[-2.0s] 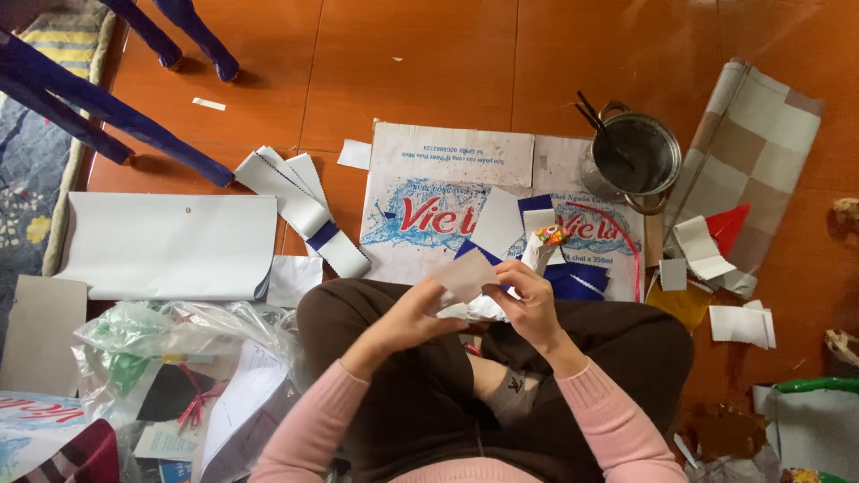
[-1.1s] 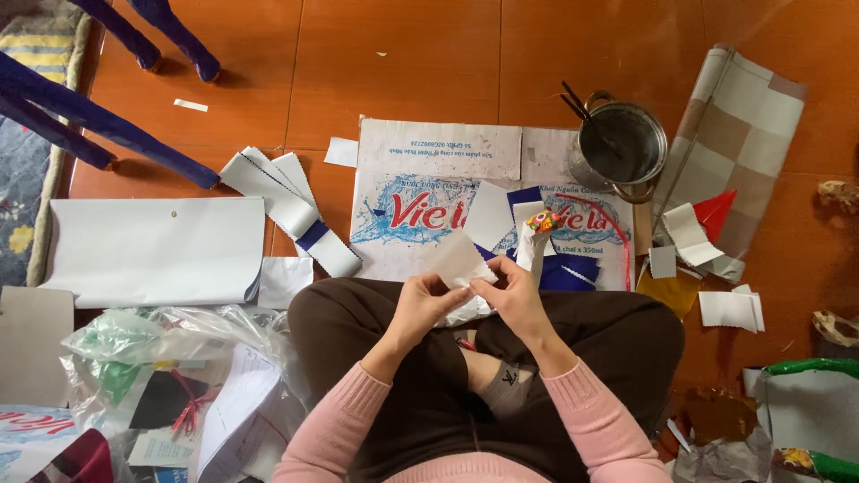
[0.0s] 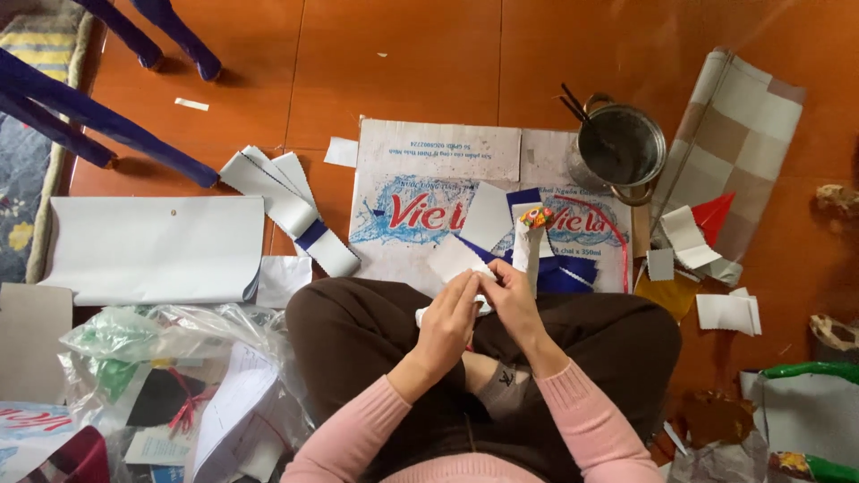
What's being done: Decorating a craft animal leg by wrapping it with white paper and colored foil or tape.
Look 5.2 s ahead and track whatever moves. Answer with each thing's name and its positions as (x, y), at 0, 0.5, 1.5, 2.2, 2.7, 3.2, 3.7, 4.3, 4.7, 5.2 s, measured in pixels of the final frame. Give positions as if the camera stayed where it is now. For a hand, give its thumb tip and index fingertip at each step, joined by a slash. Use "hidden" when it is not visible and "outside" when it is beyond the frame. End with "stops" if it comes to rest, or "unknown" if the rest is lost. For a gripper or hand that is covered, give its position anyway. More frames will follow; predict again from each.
white paper-wrapped snake figure: (525, 258) (524, 250) (448, 220) (438, 224) (435, 233) (422, 239) (423, 251) (409, 253) (415, 256) (418, 257)
dark glue stick: (582, 118) (582, 118) (582, 118) (612, 159) (595, 183) (578, 202) (482, 263) (477, 292) (486, 245) (599, 200)
short white paper piece: (455, 260) (478, 282) (448, 243) (432, 240) (429, 246) (408, 247) (412, 252) (399, 253) (405, 256) (405, 257)
left hand: (478, 296)/(476, 273) (479, 306)/(474, 277) (454, 253)/(445, 251) (435, 251)/(438, 246) (435, 253)/(431, 247) (415, 254)/(407, 243) (417, 256)/(410, 243) (401, 254)/(396, 242) (409, 257)/(404, 243) (406, 263)/(404, 252)
right hand: (477, 276)/(477, 285) (475, 282)/(486, 263) (467, 240)/(462, 237) (603, 195)/(601, 195) (600, 228)/(604, 207) (591, 232)/(581, 234) (530, 292)/(515, 278) (525, 312)/(512, 306) (525, 274)/(518, 265) (633, 241)/(629, 230)

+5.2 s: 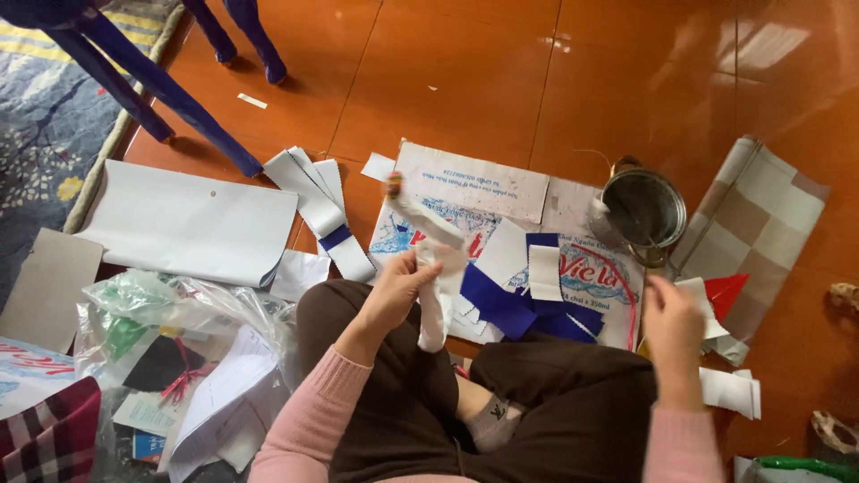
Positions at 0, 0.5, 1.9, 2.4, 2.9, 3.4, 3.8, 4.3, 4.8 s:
white paper-wrapped snake figure: (448, 262) (470, 331) (473, 362) (473, 360) (502, 369) (533, 380) (523, 377) (545, 318) (471, 285)
dark glue stick: (625, 248) (613, 204) stops
short white paper piece: (436, 259) (472, 292) (474, 329) (475, 334) (477, 353) (478, 368) (466, 319) hidden hidden
left hand: (437, 264)/(436, 255) (475, 309)/(496, 297) (468, 333)/(456, 340) (473, 335)/(460, 367) (466, 340)/(466, 380) (491, 387)/(482, 339) (455, 334)/(458, 339) (403, 229)/(425, 229) (458, 254)/(426, 238)
right hand: (652, 291)/(649, 280) (554, 281)/(547, 268) (481, 326)/(486, 334) (486, 328)/(496, 320) (478, 360)/(472, 338) (495, 367)/(492, 359) (589, 277)/(579, 267) (525, 332)/(540, 284) (461, 290)/(455, 265)

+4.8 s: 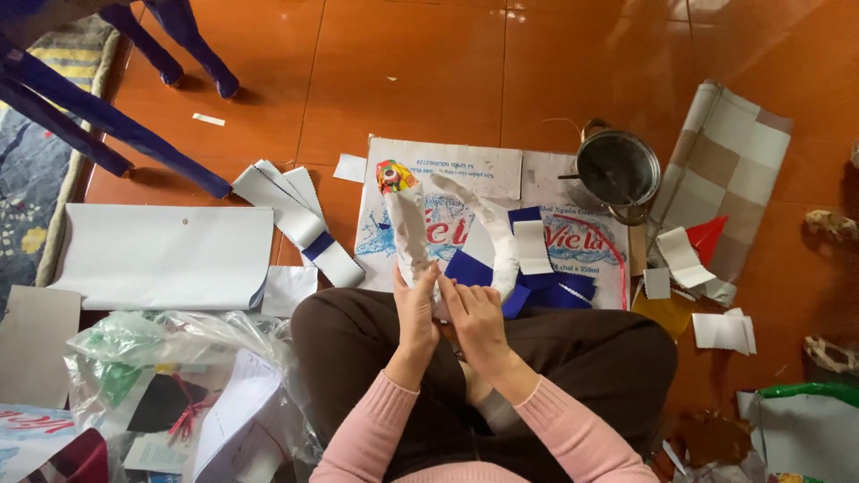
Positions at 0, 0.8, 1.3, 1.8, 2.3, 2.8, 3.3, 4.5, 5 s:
white paper-wrapped snake figure: (450, 298) (376, 216) (322, 187) stops
green foil snake figure: (819, 389) (819, 389) (819, 389) outside outside (719, 353) (513, 335) (590, 300) (590, 300)
long white paper strip: (723, 331) (723, 331) (723, 331) (723, 331) (723, 331) (723, 331) (723, 331) (574, 308) (591, 294)
folded white paper strip: hidden hidden hidden hidden hidden hidden hidden (704, 299) (853, 312)
left hand: (436, 261)/(402, 248) (360, 264)/(368, 262) (363, 250)/(362, 256) (442, 275)/(445, 272) (484, 306)/(493, 275) (582, 285)/(598, 269) (482, 270)/(482, 239) (600, 310)/(600, 301) (495, 233)/(496, 231)
right hand: (443, 298)/(433, 274) (421, 228)/(417, 229) (665, 321)/(660, 315) outside outside (749, 389)/(730, 348) (681, 283)/(683, 280) (607, 318)/(618, 308) (856, 318)/outside

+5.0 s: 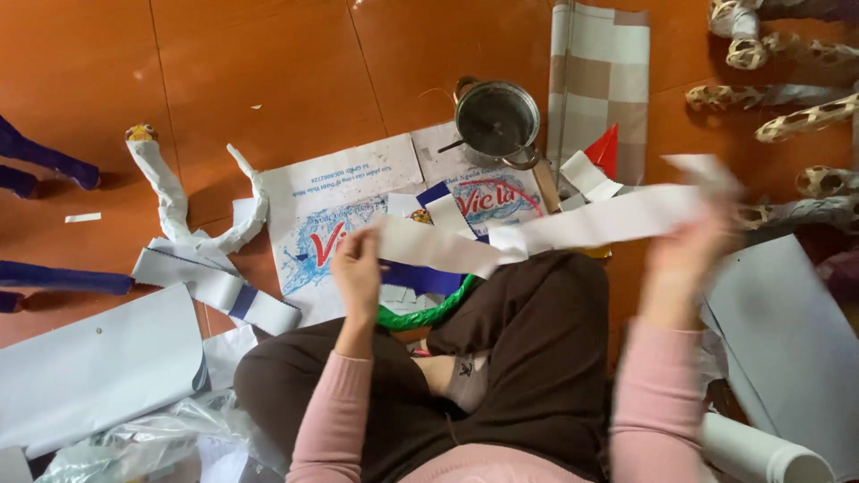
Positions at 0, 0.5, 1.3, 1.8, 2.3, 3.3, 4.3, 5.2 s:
green foil snake figure: (409, 319) (409, 319) (409, 319) (409, 319) (409, 319) (409, 319) (377, 343) (366, 382)
dark glue stick: (455, 144) (455, 144) (463, 162) (501, 185) (447, 269) (507, 147) (489, 143) (489, 143)
long white paper strip: (507, 241) (495, 224) (438, 255) (410, 294) (396, 297) (391, 306) (556, 262) (381, 300)
folded white paper strip: (698, 181) (781, 283) (535, 241) stops
left hand: (374, 233)/(376, 230) (516, 232)/(518, 225) (369, 232)/(366, 230) (361, 228)/(370, 202) (347, 232)/(352, 207) (334, 254)/(353, 243) (407, 256)/(400, 233) (394, 330)/(387, 292)
right hand: (705, 184)/(713, 167) outside (463, 148)/(457, 156) (520, 215)/(516, 197) (498, 275)/(479, 263) (541, 177)/(538, 165) (600, 275)/(606, 233) (384, 296)/(393, 281)

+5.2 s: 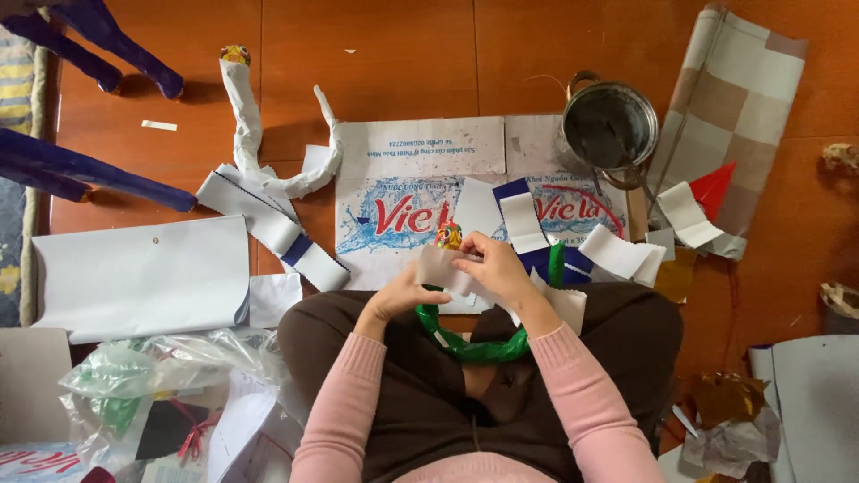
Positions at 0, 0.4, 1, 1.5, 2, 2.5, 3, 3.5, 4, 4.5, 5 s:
green foil snake figure: (470, 352) (472, 350) (469, 350) (473, 349) (475, 349) (472, 343) (486, 344) (483, 354) (489, 350) (502, 336) (498, 344)
long white paper strip: (450, 272) (466, 275) (476, 282) (481, 282) (531, 291) (504, 268) (457, 267) (459, 265) (452, 260) (462, 254) (453, 290)
left hand: (447, 305)/(447, 266) (435, 252)/(446, 258) (436, 242)/(443, 254) (440, 248)/(441, 242) (470, 263)/(442, 235) (461, 252)/(433, 233) (458, 249)/(445, 235) (456, 254)/(453, 232) (455, 263)/(450, 229) (471, 264)/(459, 272) (481, 283)/(462, 242)
right hand: (449, 269)/(461, 257) (448, 267)/(459, 254) (458, 260)/(464, 245) (460, 259)/(466, 241) (460, 257)/(465, 237) (461, 267)/(456, 250) (454, 254)/(454, 243) (463, 257)/(463, 232) (474, 262)/(473, 227) (472, 243)/(477, 222) (476, 245)/(472, 214)

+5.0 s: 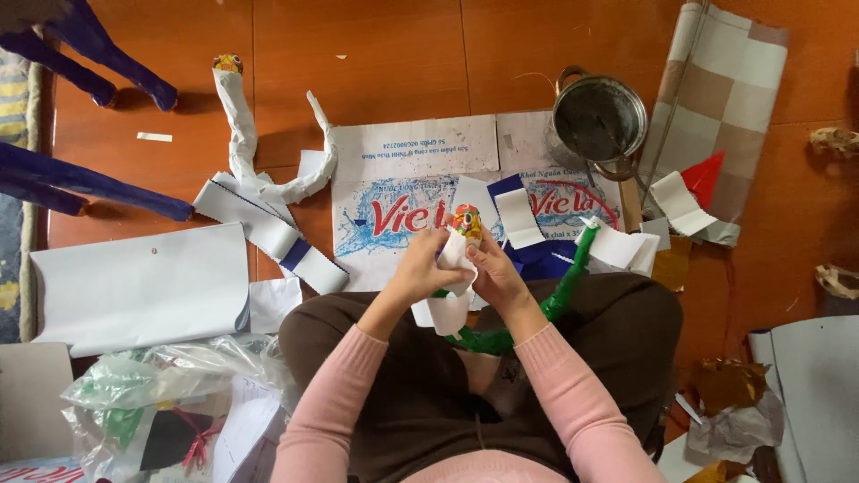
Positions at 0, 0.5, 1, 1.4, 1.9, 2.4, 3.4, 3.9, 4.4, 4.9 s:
green foil snake figure: (494, 341) (477, 358) (467, 328) (462, 315) (476, 339) (489, 339) (478, 329) (449, 298) (455, 307) (459, 295)
long white paper strip: (447, 288) (430, 294) (445, 237) (451, 237) (446, 235) (450, 262) (470, 289) (443, 261) (448, 262) (437, 233)
left hand: (475, 281)/(455, 241) (456, 278)/(450, 259) (444, 256)/(435, 236) (437, 246)/(430, 228) (445, 249)/(432, 215) (447, 258)/(449, 233) (466, 278)/(452, 252) (448, 256)/(432, 234) (443, 247)/(443, 239) (443, 239)/(436, 223)
right hand: (468, 243)/(464, 213) (474, 234)/(441, 229) (446, 201)/(441, 197) (466, 241)/(477, 217) (440, 244)/(430, 253) (469, 241)/(457, 227) (466, 237)/(456, 221) (449, 281)/(451, 263) (443, 262)/(446, 253) (450, 253)/(445, 246)

